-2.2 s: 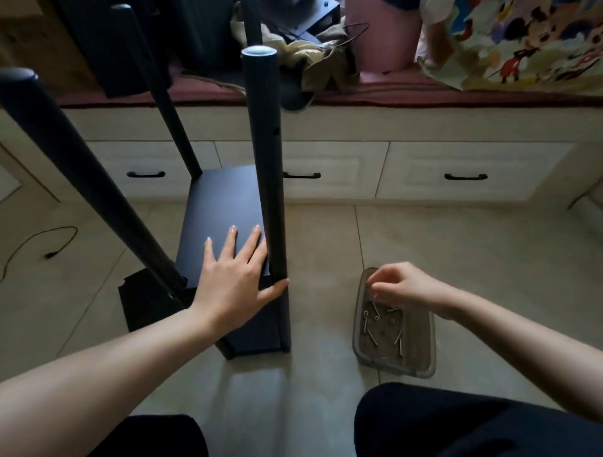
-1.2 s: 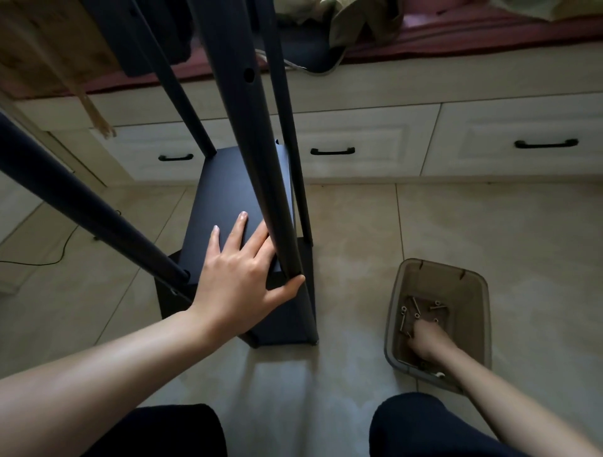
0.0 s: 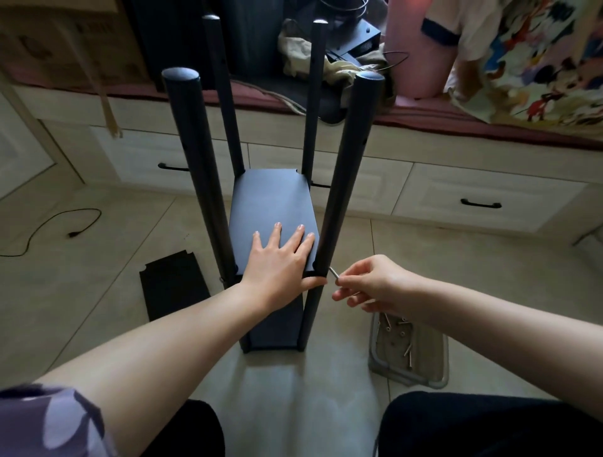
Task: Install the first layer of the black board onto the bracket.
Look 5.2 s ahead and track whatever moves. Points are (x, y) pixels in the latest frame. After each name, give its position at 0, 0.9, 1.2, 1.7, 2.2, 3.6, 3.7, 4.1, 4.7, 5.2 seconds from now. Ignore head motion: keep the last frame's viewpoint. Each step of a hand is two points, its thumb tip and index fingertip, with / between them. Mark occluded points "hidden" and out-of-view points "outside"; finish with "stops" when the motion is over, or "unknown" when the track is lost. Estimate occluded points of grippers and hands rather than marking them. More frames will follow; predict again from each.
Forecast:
left hand: (325, 277)/(311, 229) (326, 278)/(311, 229) (325, 278)/(310, 230) (326, 277)/(309, 229) (325, 289)/(322, 294) (314, 272)/(319, 272) (315, 271)/(319, 272) (314, 273)/(317, 269) (312, 267)/(317, 269) (309, 263)/(315, 265)
right hand: (335, 278)/(335, 286) (337, 278)/(337, 288) (337, 277)/(335, 287) (326, 274)/(326, 283) (321, 277)/(328, 282) (329, 280)/(334, 281) (329, 279)/(334, 281) (328, 281)/(333, 280) (324, 276)/(329, 276) (321, 276)/(327, 273)

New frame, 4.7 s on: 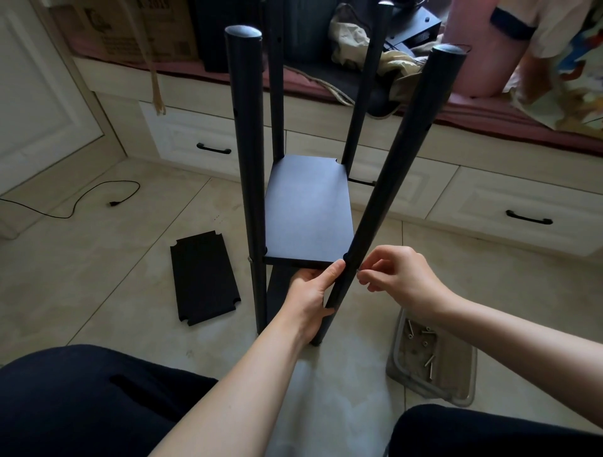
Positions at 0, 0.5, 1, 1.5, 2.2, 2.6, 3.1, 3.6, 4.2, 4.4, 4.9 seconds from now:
black four-post shelf rack: (307, 210) (307, 208) (304, 202) (304, 192) (308, 191) (305, 193) (300, 189) (303, 189) (298, 189) (296, 193) (296, 195)
silver bolt: (358, 273) hidden hidden hidden (352, 235) (354, 238) (345, 233) hidden hidden hidden hidden
left hand: (347, 262)/(350, 265) (345, 257)/(349, 260) (341, 250)/(348, 251) (339, 229)/(345, 227) (344, 227)/(343, 215) (361, 242)/(340, 218) (345, 231)/(285, 225) (352, 235)/(330, 202) (350, 233)/(339, 217) (342, 247)/(330, 233) (337, 238)/(328, 212)
right hand: (358, 273)/(363, 274) (355, 272)/(362, 270) (352, 264)/(358, 263) (352, 242)/(359, 236) (351, 232)/(364, 219) (352, 227)/(351, 230) (341, 205)/(330, 217) (351, 206)/(341, 223) (378, 184)/(350, 226) (417, 225)/(388, 255) (426, 334)/(423, 336)

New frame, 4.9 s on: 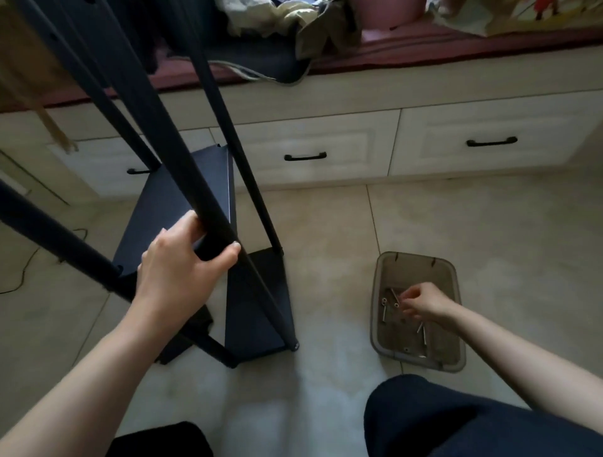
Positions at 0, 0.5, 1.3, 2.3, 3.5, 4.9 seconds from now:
black four-post shelf rack: (179, 207) (190, 205) (164, 202) (103, 217) (135, 283) (148, 287)
silver bolt: hidden hidden hidden (135, 265) (132, 331) (142, 341)
left hand: (240, 244)/(225, 214) (246, 242)/(235, 209) (229, 244)/(216, 211) (132, 272)/(119, 231) (126, 334)/(124, 319) (141, 343)/(146, 289)
right hand: (405, 303)/(404, 304) (398, 301)/(393, 300) (379, 291)/(379, 286) (195, 258)/(194, 260) (190, 284)/(192, 285) (196, 292)/(201, 295)

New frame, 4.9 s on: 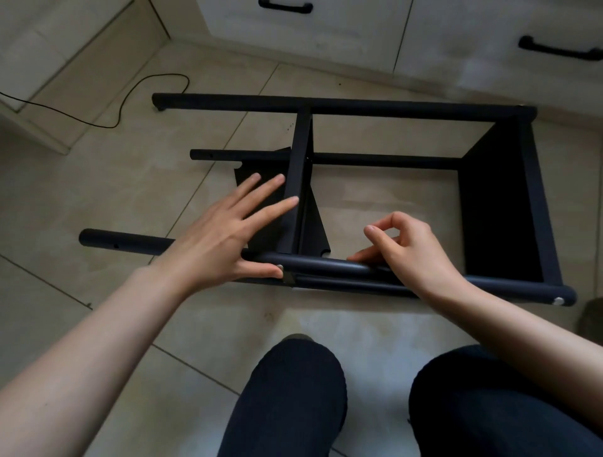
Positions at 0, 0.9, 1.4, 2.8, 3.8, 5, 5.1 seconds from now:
black four-post shelf rack: (300, 193) (309, 187) (308, 185) stops
silver bolt: (281, 269) (293, 276) stops
left hand: (281, 272)/(294, 194) (299, 276)/(310, 209) stops
right hand: (363, 225)/(367, 232) (334, 247)/(329, 247) (303, 251)/(303, 255) (300, 257)/(303, 262) (299, 256)/(304, 262) stops

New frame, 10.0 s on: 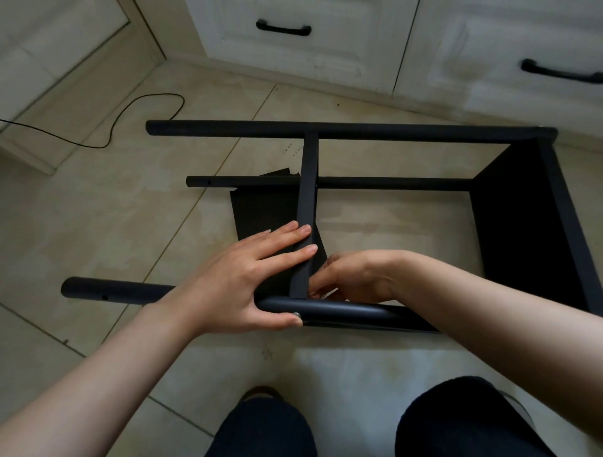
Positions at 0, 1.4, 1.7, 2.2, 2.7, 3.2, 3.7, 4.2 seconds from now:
black four-post shelf rack: (308, 212) (305, 221) (305, 217) (336, 171) outside hidden hidden hidden
left hand: (302, 317)/(315, 240) (240, 295)/(244, 286) (236, 284)/(243, 274) (236, 235)/(235, 223) unknown
right hand: (301, 293)/(296, 295) (336, 316)/(325, 299) (340, 308)/(327, 295) (370, 298)/(356, 272) (588, 359)/(585, 332) outside unknown

